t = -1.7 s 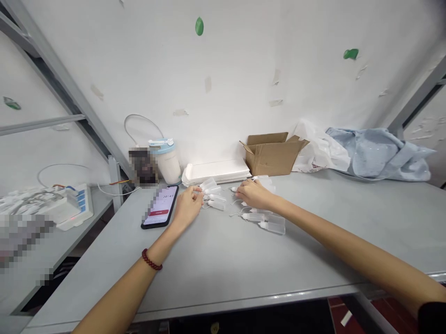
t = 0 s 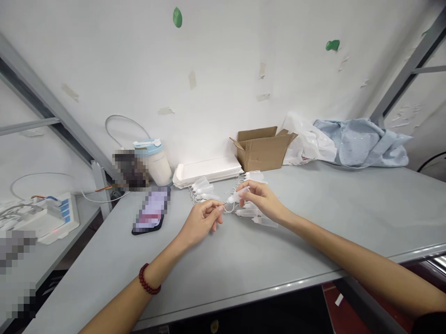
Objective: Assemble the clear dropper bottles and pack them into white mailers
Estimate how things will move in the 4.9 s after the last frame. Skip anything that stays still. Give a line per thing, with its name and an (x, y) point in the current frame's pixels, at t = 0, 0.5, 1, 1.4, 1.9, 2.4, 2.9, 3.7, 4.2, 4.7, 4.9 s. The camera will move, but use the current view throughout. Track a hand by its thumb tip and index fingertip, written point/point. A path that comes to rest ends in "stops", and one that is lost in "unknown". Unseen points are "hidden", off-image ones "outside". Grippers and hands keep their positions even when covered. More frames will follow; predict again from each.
clear dropper bottle: (238, 196) (237, 198) (236, 201) (233, 205) (233, 206) (236, 199) (234, 205) (209, 191) (206, 193) hidden hidden
left hand: (225, 207)/(226, 212) (224, 207)/(225, 211) (223, 208)/(224, 212) (223, 211)/(224, 219) (223, 212)/(223, 219) (225, 208)/(226, 206) (224, 212)/(224, 220) (200, 191)/(198, 198) (196, 192)/(195, 194) (213, 203)/(214, 204) (215, 204)/(215, 206)
right hand: (240, 193)/(237, 194) (240, 197)/(236, 198) (237, 198)/(232, 200) (236, 204)/(230, 203) (236, 206)/(229, 204) (239, 197)/(232, 195) (236, 204)/(231, 204) (237, 212)/(230, 202) (242, 218)/(238, 206) (243, 216)/(241, 211) (239, 211)/(238, 209)

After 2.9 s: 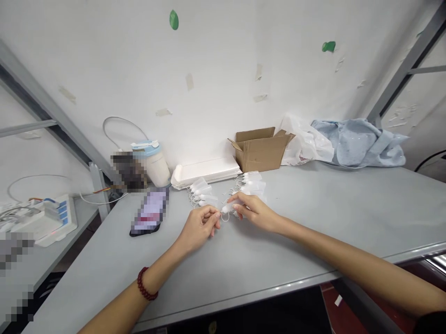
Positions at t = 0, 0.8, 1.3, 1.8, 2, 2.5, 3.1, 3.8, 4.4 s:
clear dropper bottle: (232, 206) (207, 192) (204, 194) hidden hidden hidden hidden hidden hidden
clear dropper bottle: hidden hidden (244, 213) (243, 211) (240, 209) (237, 200) stops
left hand: (222, 213)/(221, 221) (198, 192)/(195, 199) (194, 193)/(193, 195) (211, 204)/(212, 204) (212, 205)/(213, 207) (216, 205)/(219, 208) (222, 209)/(222, 215) stops
right hand: (234, 205)/(228, 205) (235, 213)/(228, 203) (240, 218)/(236, 207) (241, 217)/(239, 212) (236, 212)/(236, 210) (236, 198)/(234, 201) (235, 199)/(233, 201) stops

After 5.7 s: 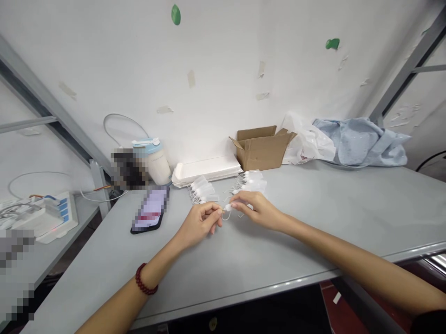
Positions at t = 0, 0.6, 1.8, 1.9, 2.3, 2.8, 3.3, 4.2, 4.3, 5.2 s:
clear dropper bottle: (236, 205) (235, 206) (211, 193) (212, 194) (210, 196) hidden hidden hidden hidden hidden
left hand: (224, 211)/(223, 222) (224, 212)/(221, 224) (200, 192)/(201, 200) (201, 193)/(200, 202) (199, 196)/(197, 205) (206, 200)/(206, 199) (215, 209)/(215, 205) (217, 209)/(220, 211) stops
right hand: (232, 203)/(230, 208) (233, 205)/(231, 210) (250, 195)/(248, 192) (249, 197)/(249, 194) (241, 201)/(239, 197) (241, 203)/(238, 198) (239, 194)/(236, 194) (239, 197)/(232, 195) (238, 199)/(232, 197) (237, 200)/(232, 198)

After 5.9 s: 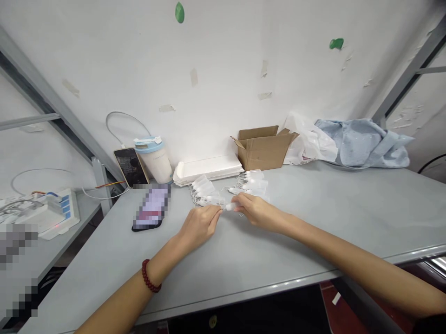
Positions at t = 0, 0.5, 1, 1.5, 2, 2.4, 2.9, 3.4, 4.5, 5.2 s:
clear dropper bottle: (236, 206) (234, 210) (235, 201) (235, 206) (235, 205) (216, 189) (214, 194) hidden hidden hidden
left hand: (221, 212)/(224, 215) (220, 216)/(223, 221) (223, 208)/(223, 208) (224, 211)/(222, 221) (225, 209)/(223, 219) (205, 193)/(205, 201) (202, 195)/(200, 205) (201, 193)/(198, 206) (220, 203)/(222, 210) (224, 206)/(225, 210)
right hand: (236, 208)/(233, 207) (236, 212)/(232, 211) (238, 203)/(231, 200) (239, 209)/(232, 208) (237, 207)/(230, 206) (241, 194)/(236, 188) (236, 206)/(235, 200) (239, 197)/(234, 195) (240, 192)/(237, 190) (238, 193)/(237, 193)

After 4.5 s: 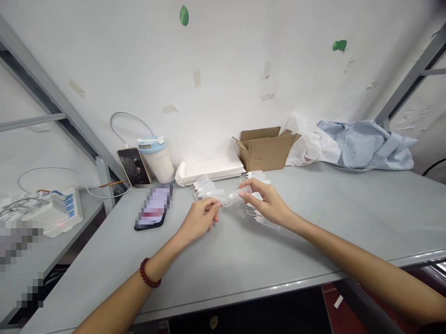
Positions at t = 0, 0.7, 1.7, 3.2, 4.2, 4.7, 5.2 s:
clear dropper bottle: (240, 193) (240, 196) (239, 197) (239, 202) (238, 201) (235, 203) (218, 208)
left hand: (222, 203)/(224, 210) (226, 206)/(227, 210) (225, 207)/(227, 212) (226, 212)/(225, 222) (227, 210)/(226, 219) (222, 207)/(221, 215) (208, 204)/(201, 214)
right hand: (242, 192)/(239, 190) (240, 194)/(239, 193) (240, 195)/(237, 196) (239, 201)/(235, 202) (238, 200)/(234, 201) (239, 213)/(232, 202) (261, 220)/(274, 220)

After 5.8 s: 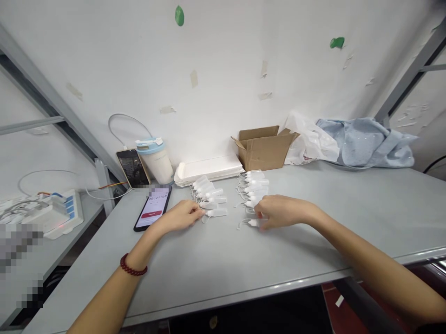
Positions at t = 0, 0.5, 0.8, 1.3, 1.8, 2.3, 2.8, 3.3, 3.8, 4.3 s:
clear dropper bottle: (260, 223) (248, 213) (245, 215) (242, 214) (240, 213) stops
left hand: (207, 212)/(198, 222) (221, 207)/(224, 205) (224, 212)/(222, 222) (225, 210)/(224, 218) (225, 207)/(222, 219) (225, 209)/(221, 220) (227, 212)/(225, 221) stops
right hand: (263, 228)/(264, 223) (250, 218)/(260, 216) (248, 221)/(254, 220) (242, 221)/(243, 215) (240, 220)/(241, 216) (240, 219)/(240, 216) (239, 212)/(237, 212) (236, 216)/(234, 214) stops

